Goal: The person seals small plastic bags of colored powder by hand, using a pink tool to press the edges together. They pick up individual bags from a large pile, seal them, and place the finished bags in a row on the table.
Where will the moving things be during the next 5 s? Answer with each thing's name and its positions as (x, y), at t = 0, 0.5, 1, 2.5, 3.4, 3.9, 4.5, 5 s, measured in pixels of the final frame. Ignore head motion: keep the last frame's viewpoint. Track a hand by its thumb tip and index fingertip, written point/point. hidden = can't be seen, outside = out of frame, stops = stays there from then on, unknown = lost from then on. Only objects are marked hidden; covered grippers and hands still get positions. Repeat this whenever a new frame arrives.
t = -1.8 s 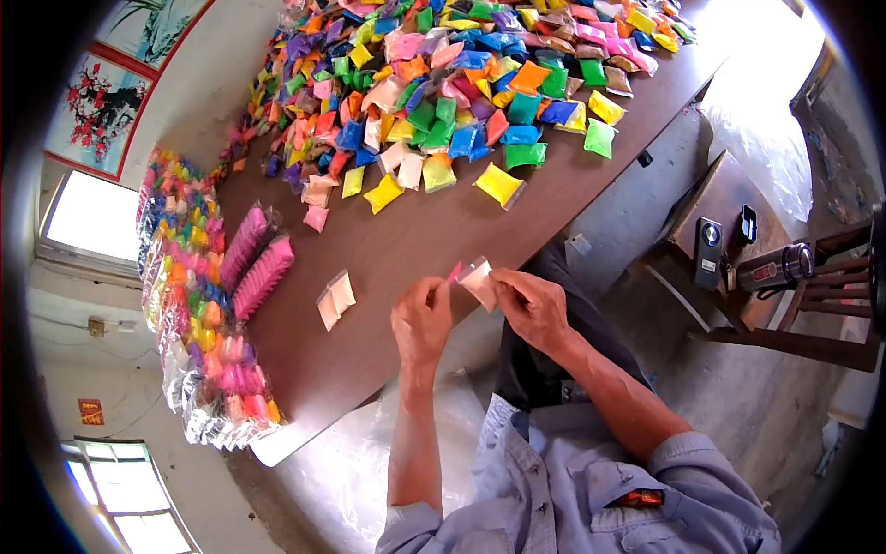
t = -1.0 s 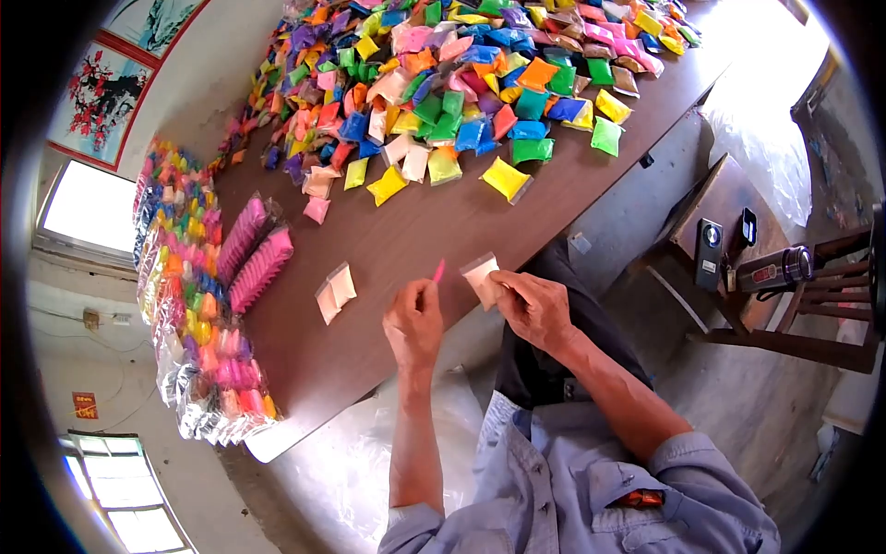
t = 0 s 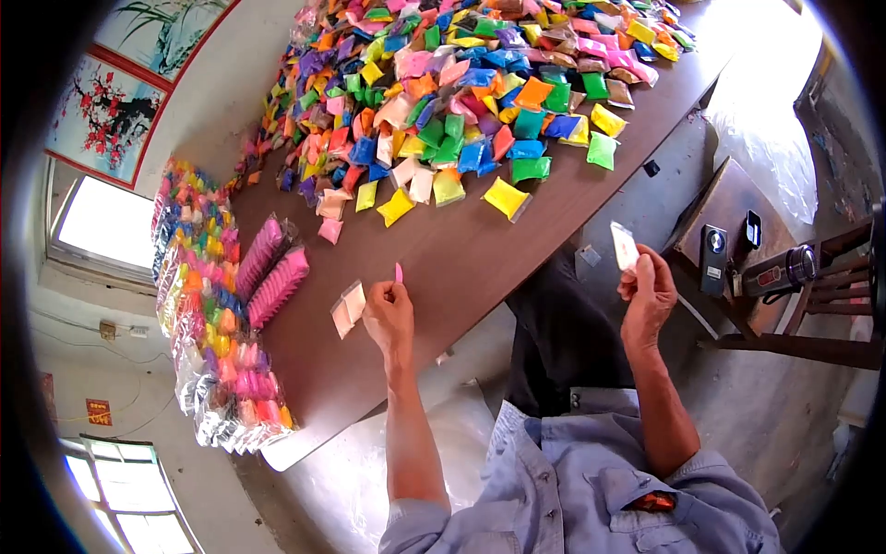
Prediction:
pink plastic tool: (399, 274) (531, 278) (375, 353) (305, 373) (310, 370) stops
small peach powder bag: (624, 247) (592, 254) (465, 287) (443, 302) (439, 297) (443, 296) (447, 296) (449, 290)
left hand: (394, 280)/(395, 286) (522, 291)/(519, 290) (376, 358)/(375, 358) (324, 380)/(322, 382) stops
right hand: (648, 256)/(639, 246) (615, 268)/(610, 254) (470, 303)/(470, 290) (448, 346)/(436, 292) (443, 336)/(427, 292) (445, 335)/(428, 291) (452, 326)/(436, 290) (454, 310)/(440, 294)

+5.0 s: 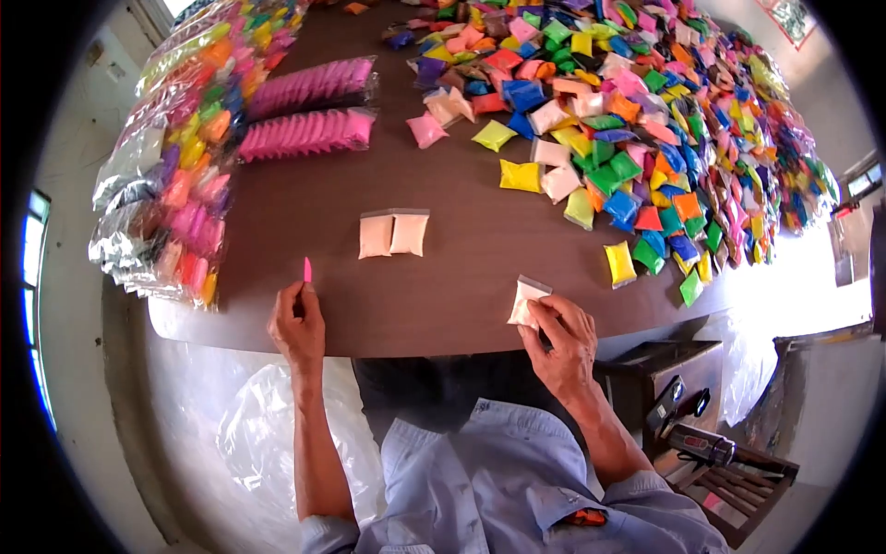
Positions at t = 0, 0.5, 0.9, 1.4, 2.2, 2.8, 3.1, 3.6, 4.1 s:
pink plastic tool: (307, 273) (306, 272) (304, 272) (304, 274) (304, 274) (305, 273) (312, 275) (321, 292) (321, 292)
small peach powder bag: (527, 302) (449, 236) stops
small peach powder bag: (559, 183) (559, 183) (559, 183) (559, 183) (556, 182) (534, 271) (521, 299) (518, 315) (509, 313)
left hand: (305, 286)/(302, 285) (302, 286)/(299, 286) (302, 287)/(299, 286) (301, 287)/(300, 286) (300, 287)/(298, 287) (301, 287)/(299, 286) (311, 290)/(304, 288) (501, 325)/(505, 293) (493, 321)/(495, 304)
right hand: (525, 327)/(531, 306) (454, 261)/(451, 239) (449, 253)/(444, 233) (461, 262)/(454, 224) (558, 180)/(570, 157) (534, 279)/(543, 266) (522, 301)/(529, 287) (520, 324)/(528, 301) (531, 317)/(534, 298)

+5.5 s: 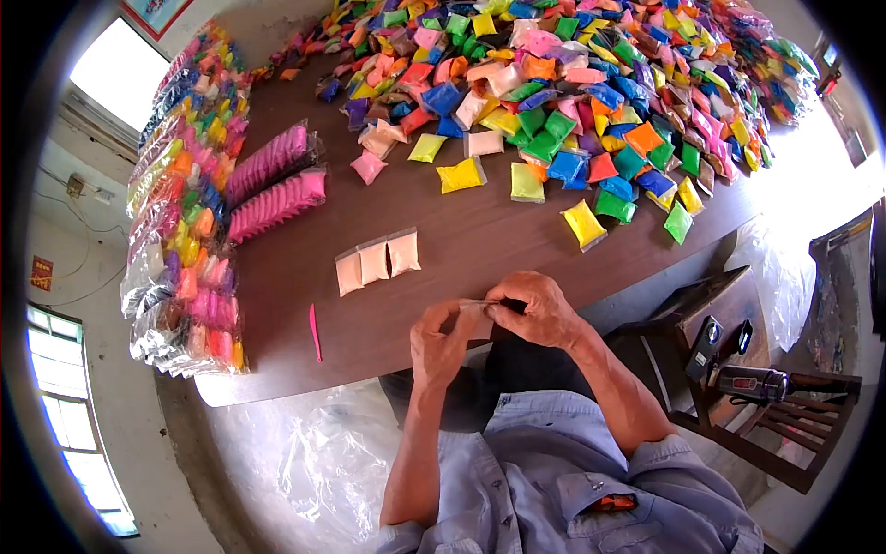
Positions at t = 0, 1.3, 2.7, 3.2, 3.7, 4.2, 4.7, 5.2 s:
small peach powder bag: (476, 317) (469, 318) (471, 304) (476, 298) (467, 305) (463, 311) (467, 307) (465, 302)
left hand: (472, 311)/(468, 304) (460, 305)/(459, 307) (474, 313)/(461, 324) (474, 315)/(466, 326) (462, 313)/(457, 324) (458, 309)/(452, 321) (462, 299)/(466, 303) (461, 298)/(457, 307)
right hand: (490, 311)/(491, 304) (478, 303)/(477, 299) (485, 287)/(485, 285) (490, 283)/(492, 282) (481, 294)/(488, 291) (478, 301)/(484, 300) (484, 305)/(494, 303) (485, 293)/(489, 290)

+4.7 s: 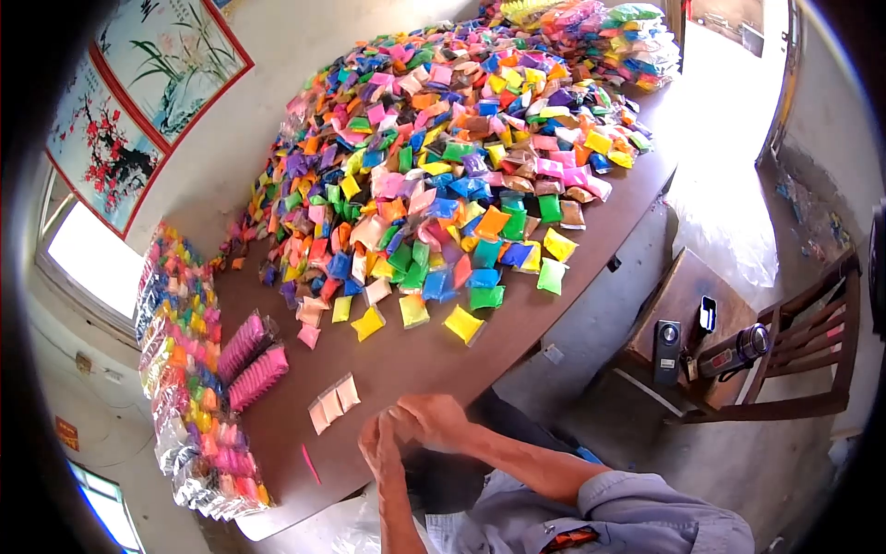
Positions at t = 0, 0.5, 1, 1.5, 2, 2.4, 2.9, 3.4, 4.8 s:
right hand: (397, 414)/(407, 410) (397, 405)/(402, 402) (400, 403)/(407, 402) (402, 400)/(407, 394) (405, 401)/(407, 399) (397, 394)/(408, 399) (394, 398)/(402, 401) (393, 408)/(400, 408) (397, 398)/(405, 401)

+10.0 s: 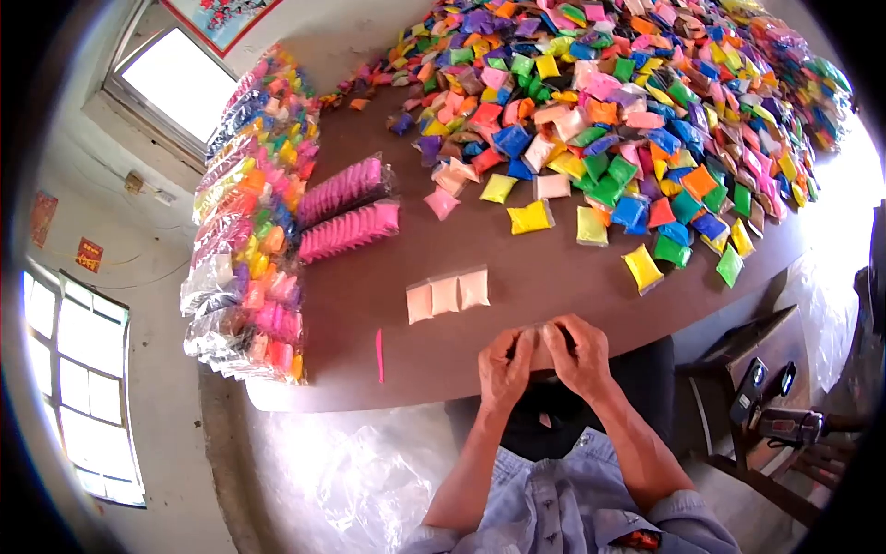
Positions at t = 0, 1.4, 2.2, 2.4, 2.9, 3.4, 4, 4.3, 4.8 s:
small peach powder bag: (540, 343) (539, 340) (532, 322) (537, 317) (538, 315) (540, 319) (539, 330) (539, 336) (535, 342)

